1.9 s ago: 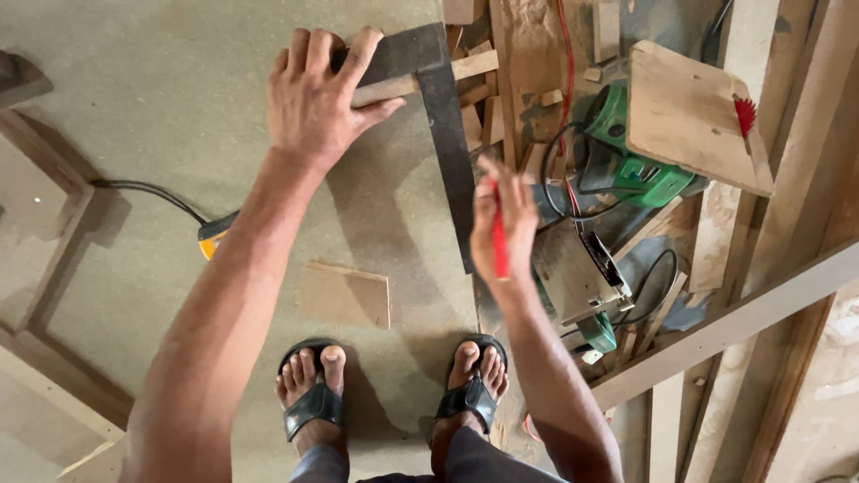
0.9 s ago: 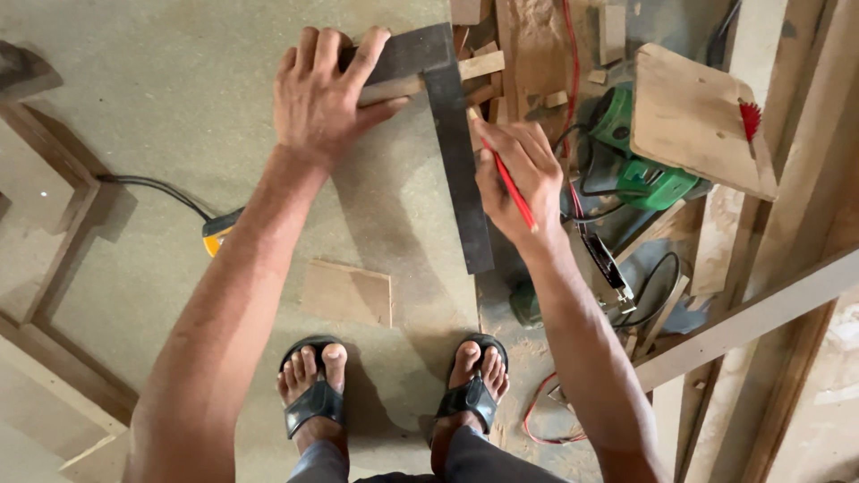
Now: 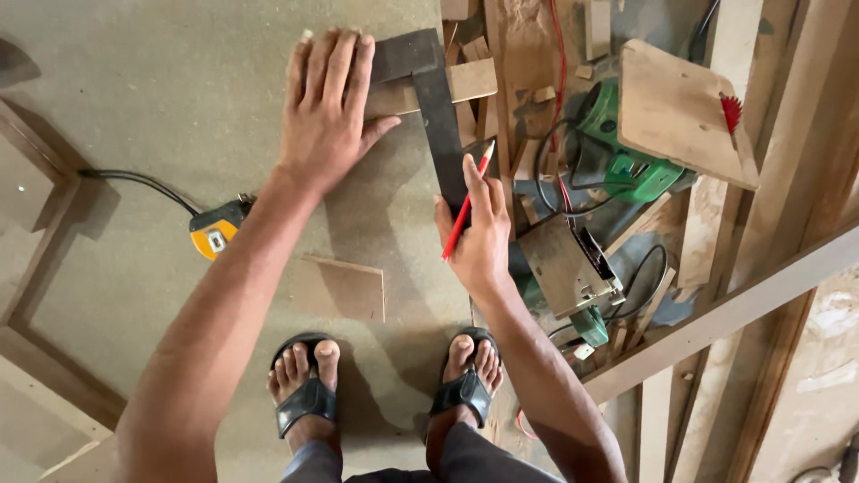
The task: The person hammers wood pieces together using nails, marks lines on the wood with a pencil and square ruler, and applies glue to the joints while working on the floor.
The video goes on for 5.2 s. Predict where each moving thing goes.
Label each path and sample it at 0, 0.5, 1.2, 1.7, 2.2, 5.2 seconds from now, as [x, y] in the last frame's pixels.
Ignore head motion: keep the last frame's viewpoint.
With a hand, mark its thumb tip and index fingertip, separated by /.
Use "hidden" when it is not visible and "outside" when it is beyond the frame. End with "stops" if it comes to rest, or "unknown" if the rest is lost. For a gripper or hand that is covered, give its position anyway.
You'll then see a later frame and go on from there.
red pencil: [468, 201] [471, 202] [354, 214] stops
black metal try square: [438, 118] [448, 114] [447, 101] [454, 97] [461, 99] [488, 115]
short wooden strip: [400, 97] [411, 91] [407, 74] [412, 72] [418, 78] hidden
green circular saw with wooden base plate: [660, 133] [660, 133] [660, 133] [660, 133] [755, 58] [609, 137]
left hand: [395, 123]/[361, 42] [403, 120]/[363, 18] [403, 105]/[366, 11] [405, 105]/[373, 7] [410, 108]/[393, 16] unknown
right hand: [440, 199]/[470, 155] [442, 197]/[475, 155] [444, 220]/[414, 175] [670, 188]/[646, 172] [829, 67]/[815, 55] [667, 108]/[647, 113]

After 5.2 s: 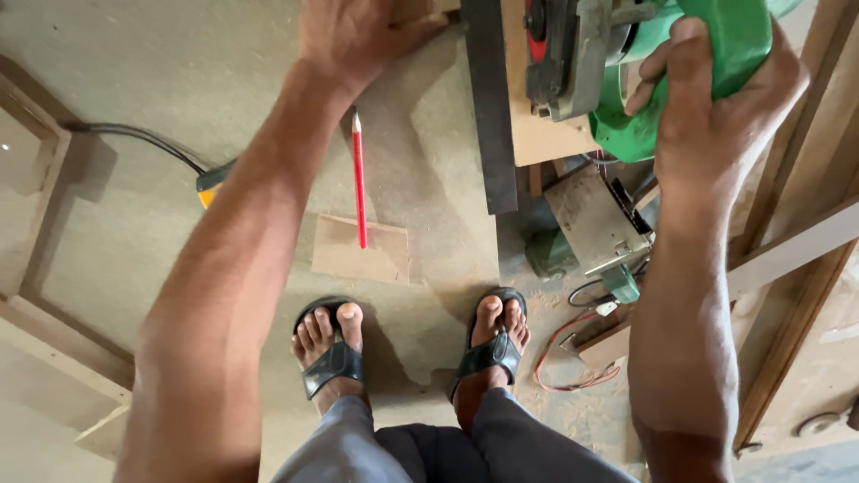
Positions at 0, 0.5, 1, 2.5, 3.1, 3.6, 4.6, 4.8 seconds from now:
black metal try square: [487, 67] [487, 67] [487, 67] outside outside stops
short wooden strip: hidden hidden [434, 14] outside outside outside outside outside
green circular saw with wooden base plate: [624, 54] [625, 40] [650, 50] [585, 78] stops
right hand: [689, 39]/[666, 49] [690, 2]/[672, 7] [747, 32]/[714, 43] outside outside outside outside outside

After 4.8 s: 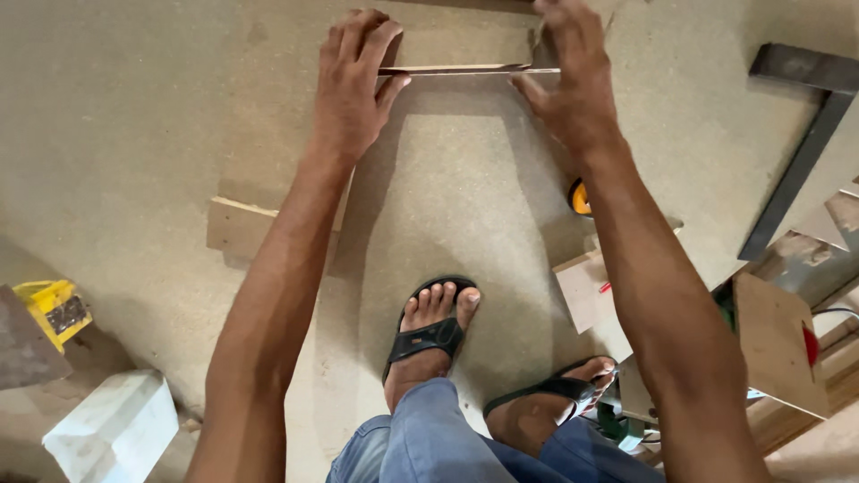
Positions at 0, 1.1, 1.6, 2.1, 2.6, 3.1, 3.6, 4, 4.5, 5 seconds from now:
ball-peen hammer: outside outside outside outside outside [567, 6] outside [659, 5] [688, 19] [657, 119]
left hand: [404, 82]/[390, 28] [395, 67]/[389, 55] [410, 82]/[387, 25] [399, 79]/[389, 32] [409, 81]/[395, 32] [412, 78]/[397, 30] [402, 80]/[395, 35] [405, 78]/[397, 33] stops
right hand: [508, 80]/[535, 9] [504, 75]/[509, 48] unknown

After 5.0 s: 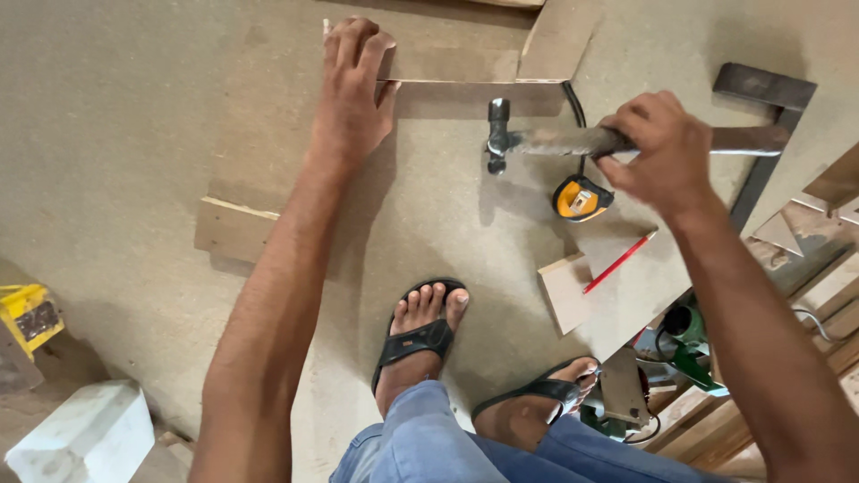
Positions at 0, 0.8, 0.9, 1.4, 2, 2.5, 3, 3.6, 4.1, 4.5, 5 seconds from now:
ball-peen hammer: [611, 140] [605, 134] [603, 134] [604, 131] [608, 137] [608, 137] [601, 145] [596, 146] [596, 139] [588, 146] [514, 157]
left hand: [395, 87]/[389, 43] [393, 85]/[387, 42] [392, 87]/[385, 42] [393, 89]/[388, 44] [390, 88]/[385, 45] [390, 87]/[383, 45] [392, 94]/[374, 30] [373, 87]/[382, 47] [374, 83]/[381, 41] [371, 84]/[381, 41] [363, 89]/[372, 49]
right hand: [604, 151]/[608, 135] [597, 142]/[601, 123] [595, 144]/[599, 127] [596, 140]/[600, 124] [600, 144]/[602, 127] [599, 146]/[603, 130] [595, 154]/[600, 137] [590, 156]/[591, 139] [587, 150]/[590, 131] [572, 156]/[591, 136] [497, 175]/[524, 160]

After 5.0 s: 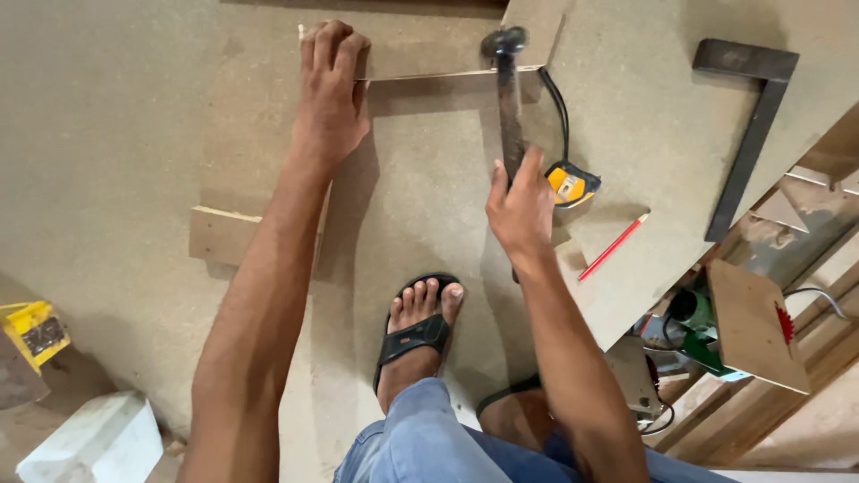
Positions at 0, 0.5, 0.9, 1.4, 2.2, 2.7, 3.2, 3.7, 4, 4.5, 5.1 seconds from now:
short wooden strip: [429, 59] [427, 60] [421, 60] [428, 39] stops
ball-peen hammer: [513, 141] [503, 139] [494, 151] [436, 130] [428, 121] [431, 122] [436, 123] [445, 123] [477, 158] [457, 162] [455, 158]
left hand: [358, 85]/[362, 44] [356, 87]/[361, 44] [365, 87]/[350, 24] [354, 80]/[331, 5] [355, 70]/outside [378, 82]/[328, 20] [366, 75]/[322, 17] [377, 75]/[322, 12] [368, 65]/[345, 3] [346, 53]/[357, 3] [335, 47]/[346, 1]
right hand: [498, 161]/[525, 144] [489, 167]/[511, 154] [479, 173]/[498, 155] [438, 159]/[454, 130] [436, 146]/[455, 118] [442, 150]/[455, 131] [442, 151]/[454, 129] [438, 153]/[452, 135] [445, 160]/[441, 172] [429, 153]/[424, 166] [427, 145]/[422, 153]

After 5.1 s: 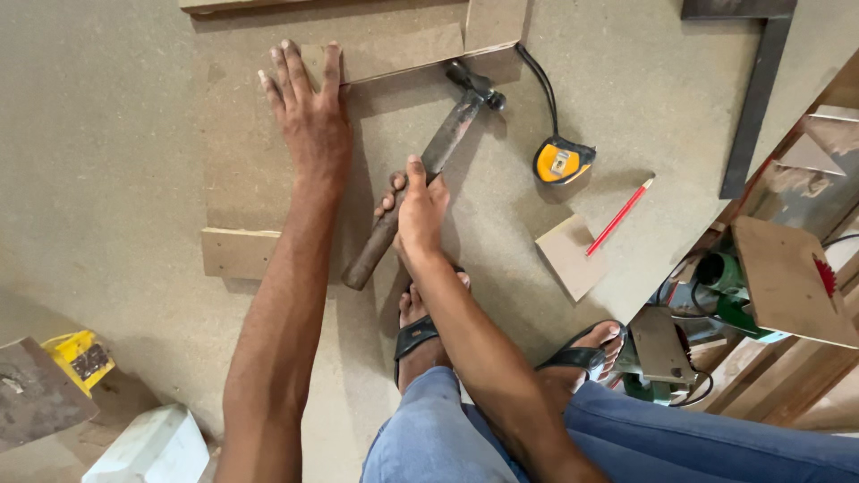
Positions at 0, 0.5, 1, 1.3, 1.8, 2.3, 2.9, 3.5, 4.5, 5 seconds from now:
short wooden strip: [403, 54] [403, 54] [391, 92] [373, 64] [334, 83] [258, 347] [287, 329] stops
ball-peen hammer: [429, 164] [607, 74] [681, 67] [681, 67] [681, 67] [681, 67] [681, 67] outside [292, 346] [264, 345]
small bunch of nails: hidden hidden hidden hidden hidden hidden hidden hidden [258, 385] [252, 356]
left hand: [328, 85]/[330, 44] [341, 92]/[288, 33] [332, 102]/[284, 44] [306, 222]/[225, 206] [268, 226]/[229, 206] [197, 478]/[190, 480] [259, 415]/[257, 416] outside [250, 384]/[249, 378] [255, 362]/[247, 357]
right hand: [417, 157]/[415, 166] [602, 57]/[600, 75] [467, 111]/[470, 63] [433, 91]/[427, 41] [403, 118]/[423, 79] [289, 356]/[294, 327] [392, 322]/[393, 295] [668, 121]/[679, 114] [331, 307]/[343, 299] [296, 301]/[313, 297]

